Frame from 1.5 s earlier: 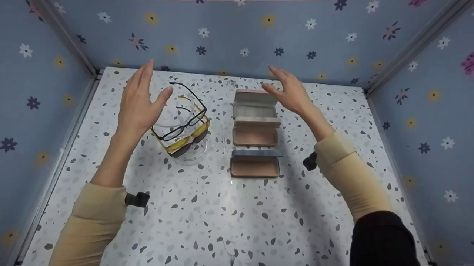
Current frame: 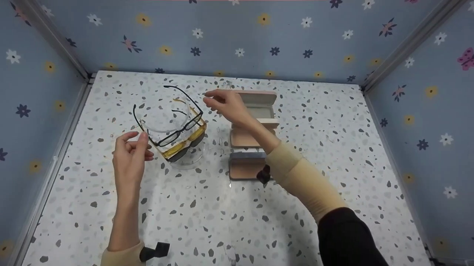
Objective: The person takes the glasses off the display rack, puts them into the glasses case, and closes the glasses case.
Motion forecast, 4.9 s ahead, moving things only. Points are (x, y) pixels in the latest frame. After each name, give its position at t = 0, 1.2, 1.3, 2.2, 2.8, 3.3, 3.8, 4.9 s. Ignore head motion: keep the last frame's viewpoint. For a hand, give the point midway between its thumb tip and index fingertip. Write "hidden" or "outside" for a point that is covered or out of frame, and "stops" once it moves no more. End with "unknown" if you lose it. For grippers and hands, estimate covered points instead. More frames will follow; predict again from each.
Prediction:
black-framed glasses: (181, 131) (180, 131) (180, 131) (191, 125) (211, 122) (232, 119) (246, 119) (256, 127)
left hand: (137, 128) (149, 132) (149, 133) (159, 127) (181, 118) (201, 110) (212, 104) (229, 114)
right hand: (199, 94) (191, 103) (191, 103) (204, 98) (230, 95) (252, 98) (267, 101) (274, 116)

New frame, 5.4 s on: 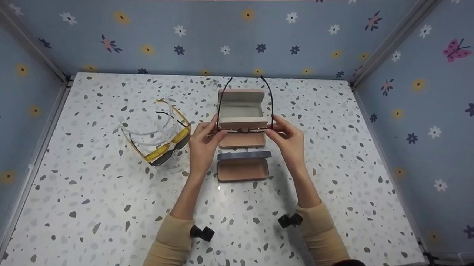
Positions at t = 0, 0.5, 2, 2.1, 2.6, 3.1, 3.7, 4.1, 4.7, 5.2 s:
black-framed glasses: (245, 130) (245, 135) (248, 140) stops
left hand: (217, 119) (217, 124) (220, 131) (221, 131) (221, 131) (221, 132) (223, 133) stops
right hand: (264, 119) (264, 124) (267, 131) stops

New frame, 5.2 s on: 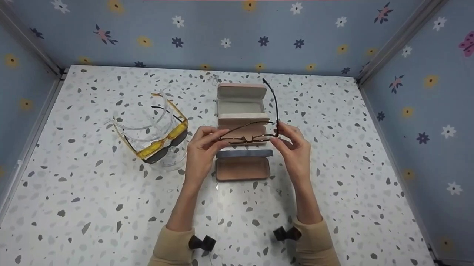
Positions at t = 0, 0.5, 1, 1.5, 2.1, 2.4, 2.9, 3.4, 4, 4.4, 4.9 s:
black-framed glasses: (248, 139) (248, 139) (247, 140) (248, 140) (247, 141) (247, 141) (248, 141) (247, 142) (249, 143) (249, 146) (250, 154)
left hand: (224, 132) (223, 134) (224, 134) (223, 134) (222, 133) (222, 134) (222, 134) (223, 134) (221, 135) (223, 139) (223, 147)
right hand: (269, 126) (267, 127) (266, 127) (265, 128) (265, 129) (264, 129) (263, 131) (263, 131) (264, 132) (264, 134) (265, 143)

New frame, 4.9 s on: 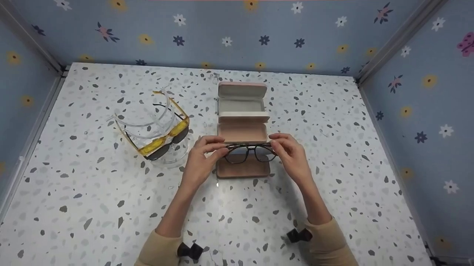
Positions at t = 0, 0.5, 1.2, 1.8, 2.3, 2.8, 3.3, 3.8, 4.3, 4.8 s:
black-framed glasses: (250, 151) (249, 159) (246, 166) stops
left hand: (224, 144) (222, 152) (220, 156) (219, 157) (218, 156) (219, 159) (217, 159) (216, 158) (212, 149) (213, 152)
right hand: (265, 140) (262, 150) (261, 157) (261, 158) (260, 159) (260, 159) (259, 159) (261, 158) (265, 147) (263, 146)

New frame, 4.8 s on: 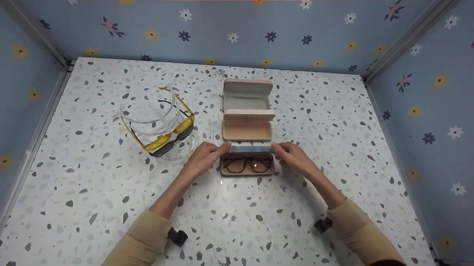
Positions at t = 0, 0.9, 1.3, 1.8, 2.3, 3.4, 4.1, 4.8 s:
left hand: (218, 150) (223, 149) (222, 149) (221, 149) (222, 157) (224, 155) (202, 153) (173, 149)
right hand: (267, 144) (262, 149) (261, 152) (262, 154) (260, 160) (259, 153) (252, 134) (227, 116)

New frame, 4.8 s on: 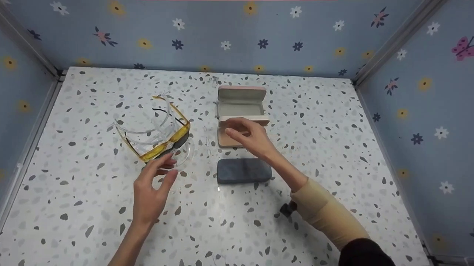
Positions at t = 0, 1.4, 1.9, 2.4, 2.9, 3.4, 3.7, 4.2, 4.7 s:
yellow-framed glasses: (167, 145) (167, 145) (168, 145) (167, 145) (169, 145) (176, 147) (187, 147) (206, 145) (221, 140)
left hand: (170, 158) (130, 146) (132, 147) (135, 147) (138, 149) (150, 156) (162, 158) (183, 160) (200, 160)
right hand: (222, 123) (185, 115) (179, 116) (178, 117) (180, 116) (186, 115) (192, 114) (206, 110) (217, 106)

